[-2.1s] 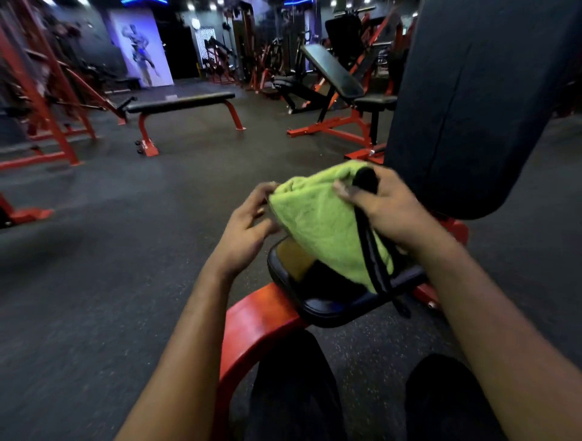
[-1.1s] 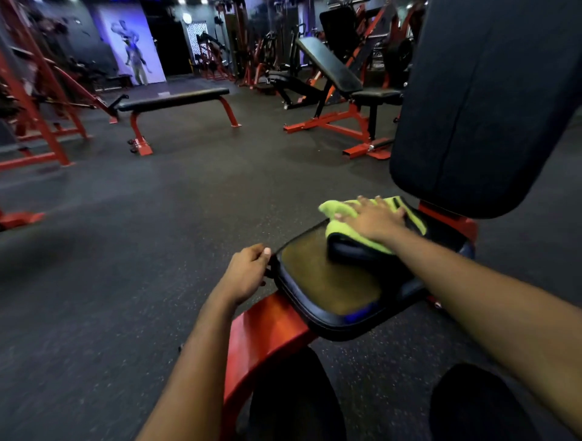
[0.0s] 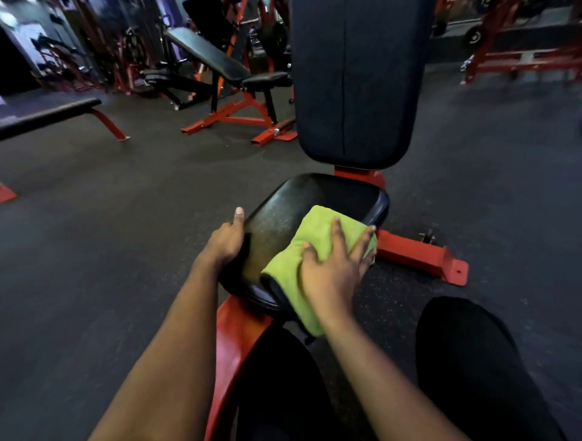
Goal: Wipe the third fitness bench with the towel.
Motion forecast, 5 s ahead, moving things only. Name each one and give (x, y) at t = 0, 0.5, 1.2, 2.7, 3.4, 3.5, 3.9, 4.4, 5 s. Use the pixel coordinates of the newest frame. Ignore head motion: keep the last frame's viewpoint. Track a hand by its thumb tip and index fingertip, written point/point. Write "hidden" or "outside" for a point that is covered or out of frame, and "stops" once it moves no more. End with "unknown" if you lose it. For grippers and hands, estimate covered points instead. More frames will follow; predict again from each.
lime green towel with black trim: (316, 262) (347, 228) (332, 189) (279, 194) (240, 234) (242, 237) (255, 262) (271, 280) (270, 231)
left hand: (242, 210)/(231, 227) (240, 209)/(235, 226) (239, 207)/(237, 223) (198, 272)/(212, 300) (188, 321)/(193, 336) (187, 321)/(193, 334) (186, 328)/(194, 334) (193, 324)/(203, 335) (216, 218)/(214, 237)
right hand: (306, 244)/(337, 220) (340, 210)/(373, 194) (303, 176)/(312, 168) (249, 194)/(263, 194) (213, 241)/(217, 239) (208, 245)/(216, 243) (219, 303)/(205, 287) (238, 317)/(214, 288) (237, 204)/(244, 200)

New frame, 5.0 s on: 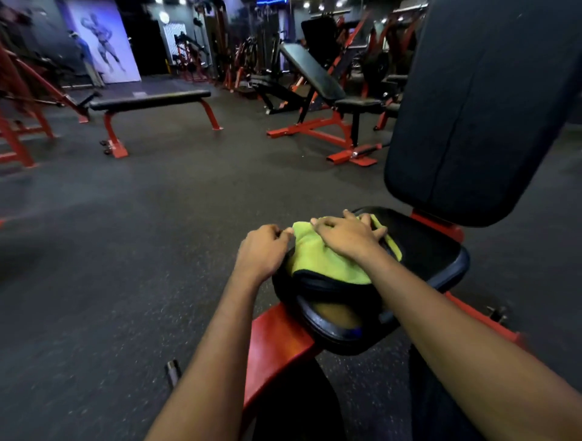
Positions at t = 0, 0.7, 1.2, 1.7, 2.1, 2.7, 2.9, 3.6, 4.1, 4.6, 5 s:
lime green towel with black trim: (335, 256) (464, 152) (451, 157) (463, 159) (415, 166) (446, 174) (441, 170) (447, 86) (438, 99) (432, 93) (439, 96)
left hand: (290, 229)/(282, 245) (477, 158)/(458, 133) (470, 151)/(428, 138) (501, 144)/(439, 136) (418, 155)/(388, 153) (459, 166)/(421, 153) (453, 160)/(417, 147) (462, 79)/(429, 61) (454, 83)/(420, 65) (444, 78)/(410, 68) (458, 95)/(421, 72)
right hand: (312, 222)/(317, 219) (490, 110)/(500, 123) outside (581, 65)/(579, 71) (580, 70)/outside outside/(574, 75) outside/(575, 74) outside/(567, 79) outside/(573, 77) outside/(575, 72) outside/(570, 73)

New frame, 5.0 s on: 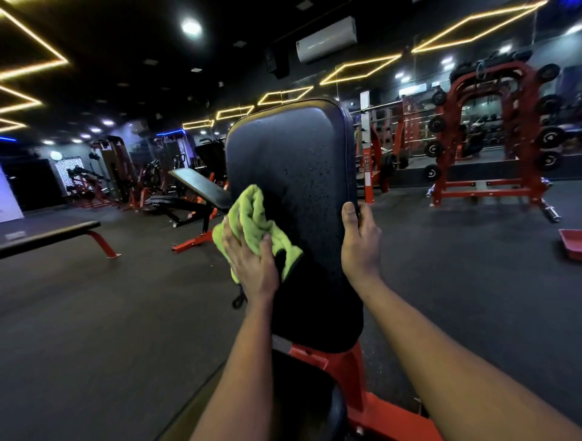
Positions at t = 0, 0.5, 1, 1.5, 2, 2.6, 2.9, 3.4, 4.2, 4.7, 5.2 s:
lime green towel with black trim: (255, 236) (255, 141) (271, 153) (267, 147) (287, 146) (307, 200) (294, 160) (290, 164) (296, 172) (299, 189) (305, 223)
left hand: (267, 235)/(234, 217) (271, 132)/(247, 106) (294, 157)/(269, 118) (289, 139)/(261, 114) (314, 150)/(290, 105) (356, 183)/(326, 141) (328, 113)/(272, 92) (322, 129)/(285, 100) (338, 147)/(305, 114) (337, 164)/(288, 131) (338, 198)/(287, 165)
right hand: (348, 204)/(343, 207) (351, 201)/(344, 211) (363, 205)/(351, 223) (359, 155)/(350, 157) (357, 165)/(348, 168) (344, 97)/(322, 94) (344, 99)/(322, 97) (344, 103)/(323, 97) (346, 105)/(324, 102) (348, 106)/(328, 101) (348, 147)/(337, 150)

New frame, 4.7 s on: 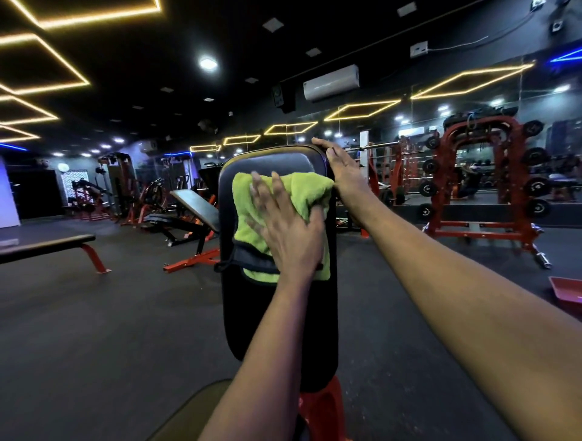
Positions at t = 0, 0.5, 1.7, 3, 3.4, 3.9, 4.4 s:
lime green towel with black trim: (280, 225) (283, 257) (285, 308) (266, 356) (235, 310) (266, 272) (269, 207)
left hand: (316, 205)/(274, 172) (314, 236)/(271, 202) (315, 294)/(272, 256) (286, 345)/(254, 329) (237, 285)/(213, 283) (290, 273)/(281, 230) (298, 230)/(276, 180)
right hand: (330, 153)/(313, 147) (327, 190)/(320, 190) (337, 232)/(326, 239) (340, 239)/(323, 260) (340, 237)/(323, 249) (334, 231)/(326, 239) (333, 203)/(321, 208)

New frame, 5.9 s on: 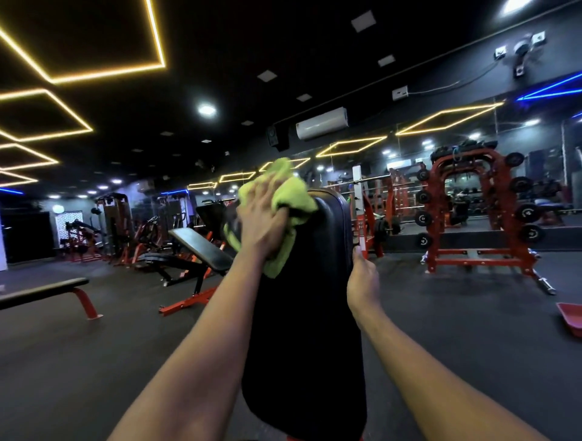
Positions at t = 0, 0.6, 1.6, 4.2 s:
lime green towel with black trim: (273, 209) (297, 195) (251, 211) (273, 410)
left hand: (284, 205)/(283, 177) (311, 173)/(304, 183) (247, 198)/(251, 198) (278, 403)/(253, 406)
right hand: (359, 247)/(343, 262) (359, 236)/(341, 253) (358, 219)/(346, 226) (352, 241)/(348, 239)

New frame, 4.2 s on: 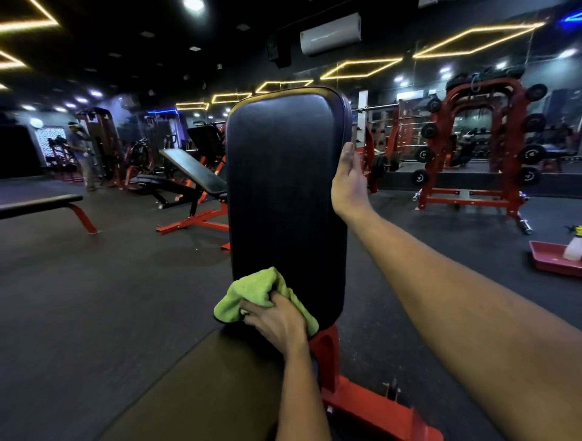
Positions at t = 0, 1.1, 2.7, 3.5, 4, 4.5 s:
lime green towel with black trim: (262, 298) (286, 190) (321, 170) (299, 322) (274, 329) (247, 336)
left hand: (267, 293)/(244, 295) (246, 183)/(233, 165) (229, 169)/(225, 162) (217, 250)/(224, 247) (194, 310)/(204, 335) (184, 328)/(192, 351)
right hand: (350, 145)/(346, 147) (303, 131)/(289, 113) (325, 124)/(360, 98) (303, 293)/(366, 302) unknown

